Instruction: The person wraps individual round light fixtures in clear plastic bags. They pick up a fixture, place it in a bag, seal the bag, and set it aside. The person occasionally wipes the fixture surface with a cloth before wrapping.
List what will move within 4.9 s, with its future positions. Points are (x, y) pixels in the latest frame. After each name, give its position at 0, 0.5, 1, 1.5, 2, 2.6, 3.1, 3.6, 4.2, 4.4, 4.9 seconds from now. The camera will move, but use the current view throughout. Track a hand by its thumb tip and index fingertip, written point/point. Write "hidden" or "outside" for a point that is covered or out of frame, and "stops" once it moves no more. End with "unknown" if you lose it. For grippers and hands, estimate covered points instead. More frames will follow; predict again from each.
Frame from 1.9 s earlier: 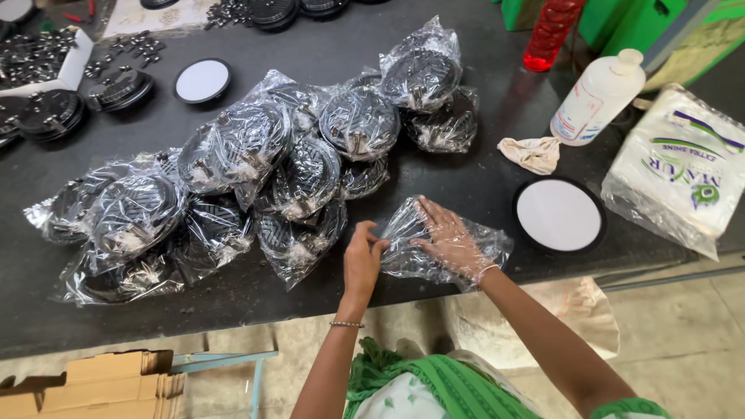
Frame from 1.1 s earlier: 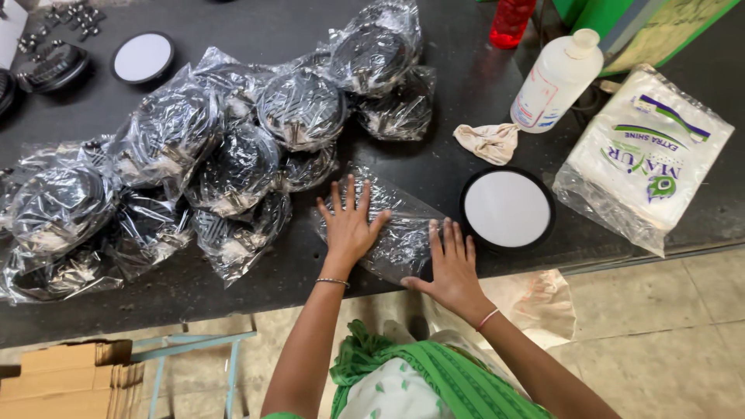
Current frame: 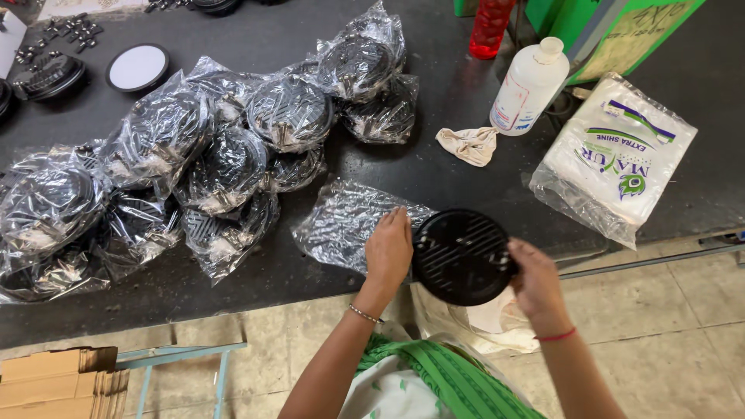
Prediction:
round black light fixture with white face: (463, 257) (448, 256) (417, 249) (376, 226) (368, 221) (355, 255) (349, 249) (357, 248) (356, 247) (355, 247) (359, 251)
clear plastic bag: (355, 226) (365, 227) (379, 234) (379, 226) (379, 222) (354, 237) (349, 233) (357, 236) (355, 238) (355, 240) (359, 244)
left hand: (407, 219)/(403, 210) (425, 238)/(423, 232) (432, 245)/(438, 232) (427, 278)/(418, 242) (395, 252)/(412, 238) (321, 194)/(337, 201) (338, 190)/(347, 194) (356, 215)/(352, 192) (344, 234)/(349, 221) (343, 229)/(355, 214) (361, 231)/(351, 223)
right hand: (514, 246)/(505, 240) (490, 258)/(483, 249) (458, 256)/(448, 246) (412, 235)/(422, 208) (468, 239)/(470, 223) (382, 210)/(370, 215) (365, 221)/(357, 216) (371, 232)/(365, 226) (368, 221)/(364, 218) (374, 223)/(365, 217) (367, 240)/(376, 230)

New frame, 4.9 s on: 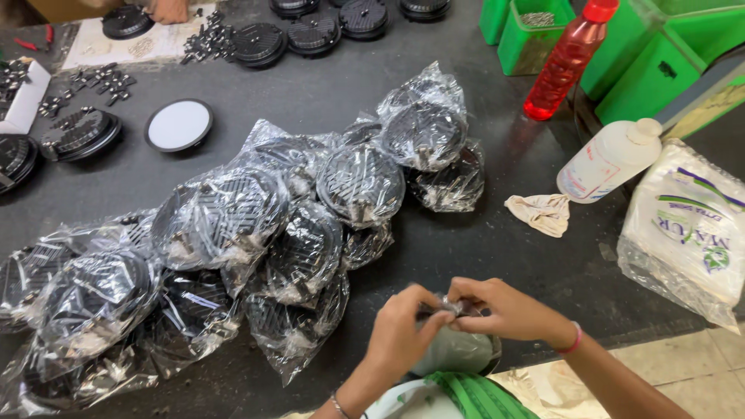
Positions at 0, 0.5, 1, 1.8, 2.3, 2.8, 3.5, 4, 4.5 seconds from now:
round black light fixture with white face: (456, 347) (522, 157) (504, 126) stops
clear plastic bag: (455, 338) (521, 154) (506, 126) (500, 130) stops
round black light fixture with white face: (179, 126) (179, 126) (179, 126) (182, 125) (179, 82) (423, 268) (445, 280) (446, 289) (457, 289)
crumpled off-white cloth: (540, 213) (540, 213) (540, 213) (540, 213) (539, 208) (543, 197) (411, 303) (441, 243) (476, 260)
left hand: (447, 316)/(433, 306) (345, 322)/(323, 299) (371, 379)/(351, 357) (184, 131)/(179, 131) (156, 115)/(155, 111) (375, 295)/(369, 280) (399, 292)/(397, 272) (411, 303)/(398, 273) (415, 300)/(403, 273)
right hand: (455, 327)/(460, 313) (541, 188)/(543, 185) (508, 131)/(497, 127) (531, 270)/(520, 263) (555, 234)/(552, 223) (549, 207)/(543, 193) (446, 309)/(418, 303) (463, 266)/(439, 250) (501, 283)/(481, 266)

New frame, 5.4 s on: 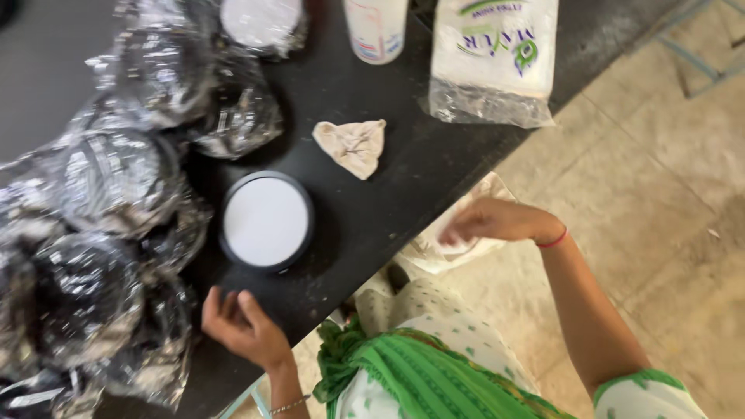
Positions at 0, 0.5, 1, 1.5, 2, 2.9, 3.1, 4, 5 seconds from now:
round black light fixture with white face: (267, 221) (267, 221) (267, 221) (267, 221) (267, 221) (267, 221) (267, 221) (267, 221) (358, 195)
clear plastic bag: hidden hidden (469, 232) (400, 290) (283, 363) (201, 416) (212, 380) (244, 353) (274, 306)
right hand: (457, 230)/(446, 233) (421, 211)/(419, 208) (496, 238)/(499, 234) (436, 287)/(437, 281) (310, 372)/(306, 331) (240, 354)/(248, 344) (246, 325)/(261, 317) (291, 375)/(263, 359) (415, 178)/(400, 175)

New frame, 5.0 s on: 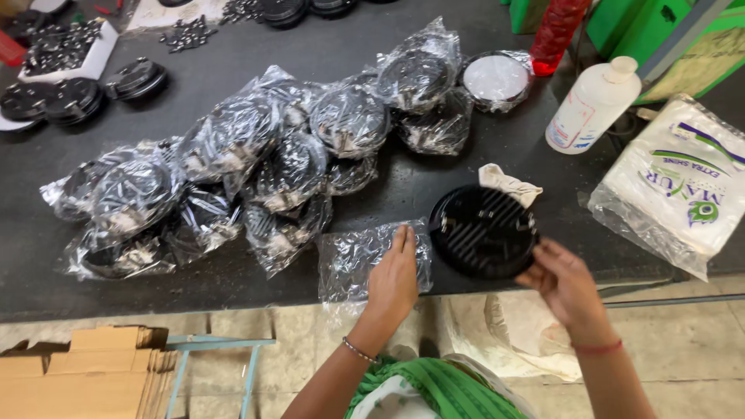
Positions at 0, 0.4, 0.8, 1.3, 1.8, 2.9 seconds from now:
round black light fixture with white face: (483, 232) (477, 263) (456, 271) (445, 244) (437, 240) (413, 233)
clear plastic bag: (370, 264) (391, 258) (396, 254) (442, 242) (444, 241) (412, 218)
left hand: (402, 274)/(405, 229) (440, 288)/(450, 240) (448, 283)/(460, 238) (489, 312)/(511, 262) (457, 286)/(479, 255) (401, 177)/(401, 177)
right hand: (537, 249)/(524, 240) (515, 293)/(506, 277) (492, 301)/(480, 284) (472, 279)/(469, 263) (499, 291)/(490, 277) (426, 206)/(415, 198)

